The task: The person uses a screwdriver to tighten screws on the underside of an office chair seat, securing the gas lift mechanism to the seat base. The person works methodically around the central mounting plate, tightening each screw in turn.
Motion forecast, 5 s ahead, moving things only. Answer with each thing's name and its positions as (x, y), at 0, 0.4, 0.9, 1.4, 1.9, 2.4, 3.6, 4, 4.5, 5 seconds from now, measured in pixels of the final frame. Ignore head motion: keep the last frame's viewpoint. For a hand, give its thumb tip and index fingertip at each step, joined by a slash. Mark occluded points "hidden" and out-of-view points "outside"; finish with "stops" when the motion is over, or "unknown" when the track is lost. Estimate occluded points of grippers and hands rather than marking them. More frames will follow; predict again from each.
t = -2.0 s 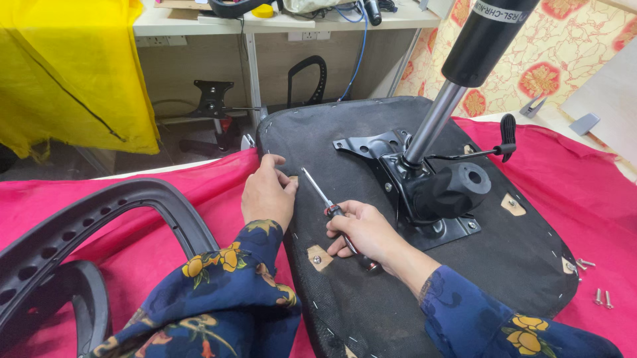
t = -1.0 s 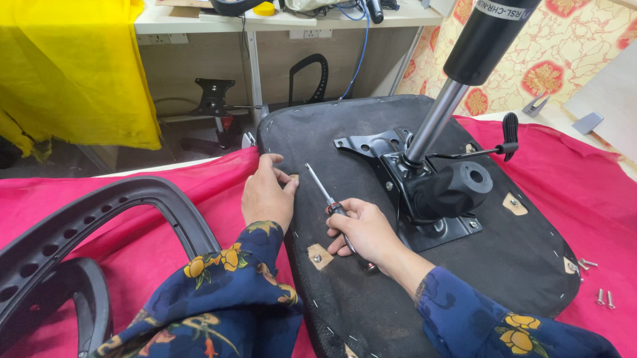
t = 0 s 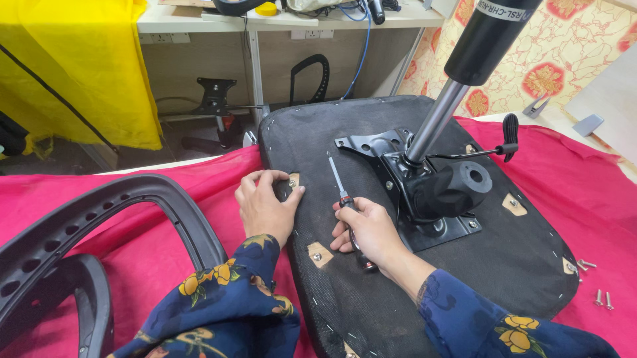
red and black handled screwdriver: (349, 209) (349, 211) (364, 223) (385, 253) (411, 284) (411, 287) (581, 253) (572, 260) (587, 232) (560, 230)
black office chair seat with gas lift: (415, 213) (415, 213) (419, 212) (417, 218) (414, 224) (421, 221) (432, 218) (428, 214) (426, 209) (420, 208)
left hand: (301, 192)/(285, 180) (297, 183)/(294, 181) (347, 222)/(327, 192) (363, 255)/(336, 218) (369, 280)/(341, 238) (366, 270)/(341, 236) (368, 266)/(345, 247) (368, 270)/(344, 250) (373, 275)/(349, 254) (385, 194)/(343, 200)
right hand: (341, 210)/(334, 210) (341, 215)/(334, 212) (353, 228)/(351, 234) (375, 258)/(369, 260) (400, 281)/(392, 285) (401, 292)/(394, 290) (571, 276)/(587, 274) (566, 283)/(582, 280) (568, 244)/(582, 247) (527, 243)/(549, 242)

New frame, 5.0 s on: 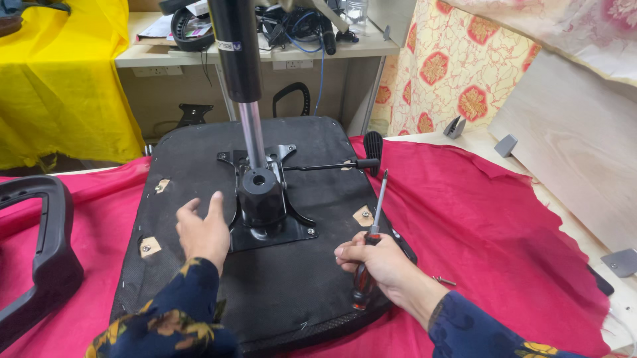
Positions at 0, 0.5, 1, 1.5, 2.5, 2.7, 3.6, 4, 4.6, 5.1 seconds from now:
red and black handled screwdriver: (372, 239) (363, 244) (360, 238) (363, 236) (353, 222) (340, 162) (319, 126) (315, 125) (312, 126) (308, 128)
silver screw: hidden (321, 255) (319, 250) (323, 251) (312, 235) (297, 176) (292, 142) (291, 141) (286, 140) (284, 140)
left hand: (218, 198)/(192, 204) (228, 171)/(220, 182) (276, 159)/(265, 153) (274, 164)/(258, 163) (248, 193)/(231, 174) stops
right hand: (340, 250)/(358, 249) (334, 249)/(351, 252) (332, 245)/(351, 247) (336, 243)/(356, 247) (327, 233)/(344, 230) (314, 174)/(331, 172) (300, 138)/(301, 140) (299, 138)/(302, 133) (295, 138)/(303, 135) (293, 138)/(302, 136)

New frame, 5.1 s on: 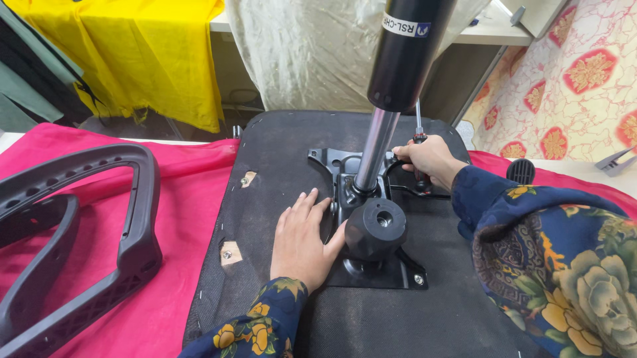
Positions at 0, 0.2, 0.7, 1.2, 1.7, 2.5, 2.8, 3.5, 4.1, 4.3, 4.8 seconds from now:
red and black handled screwdriver: (420, 141) (421, 141) (457, 119) (440, 121) (444, 115) (428, 114) (424, 105) (419, 102) stops
right hand: (396, 150)/(409, 149) (396, 148)/(406, 150) (438, 111)/(446, 132) (456, 132)/(450, 112) (445, 94)/(464, 83) (423, 95)/(440, 82) (427, 62)/(436, 59) (422, 57)/(422, 66) (428, 55)/(416, 63) (424, 55)/(425, 57) (415, 60)/(416, 64)

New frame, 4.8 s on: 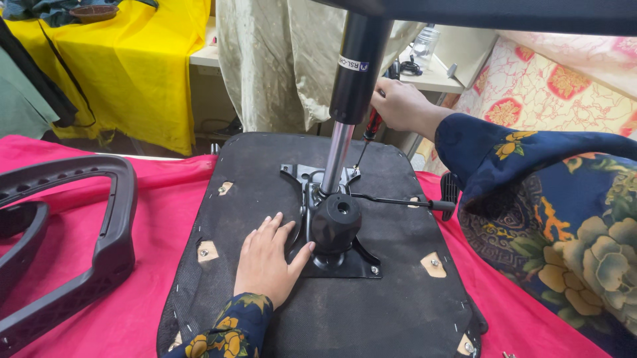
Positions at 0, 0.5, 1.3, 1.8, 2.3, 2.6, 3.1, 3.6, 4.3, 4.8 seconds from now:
red and black handled screwdriver: (372, 126) (375, 128) (375, 129) (376, 128) (376, 130) (380, 132) stops
right hand: (367, 92)/(370, 96) (374, 95)/(379, 104) (377, 95)/(376, 100) (379, 100)/(377, 102) (387, 110)/(384, 106) (384, 110)/(386, 98) (387, 114)/(386, 102) (372, 113)/(379, 110) (379, 107)/(377, 98) (379, 112)/(383, 93)

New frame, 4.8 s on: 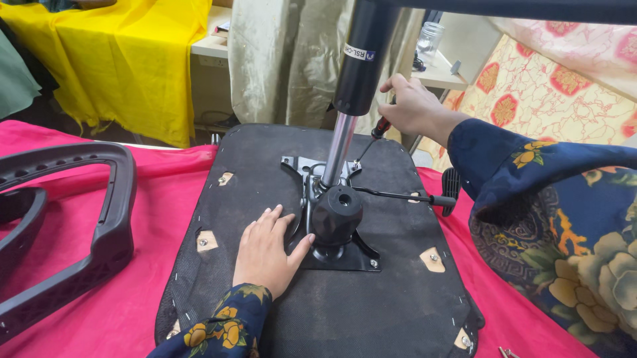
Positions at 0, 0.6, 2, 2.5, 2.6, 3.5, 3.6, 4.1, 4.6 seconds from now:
right hand: (381, 106)/(386, 86) (380, 107)/(383, 91) (384, 109)/(390, 88) (388, 111)/(394, 100) (378, 112)/(387, 88) (388, 113)/(393, 113) (382, 111)/(387, 96) (376, 113)/(380, 93) (377, 113)/(388, 97)

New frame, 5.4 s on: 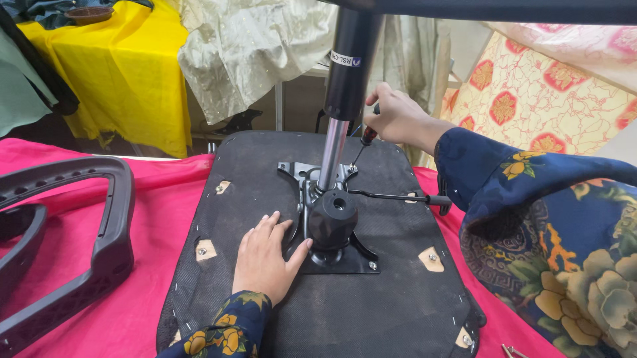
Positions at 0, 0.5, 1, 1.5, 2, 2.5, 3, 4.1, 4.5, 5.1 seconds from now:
right hand: (368, 118)/(375, 102) (372, 122)/(375, 101) (373, 118)/(376, 106) (367, 117)/(367, 102) (370, 121)/(372, 100) (365, 127)/(370, 104) (372, 119)/(382, 117) (376, 112)/(375, 118) (374, 119)/(374, 113) (371, 122)/(376, 123)

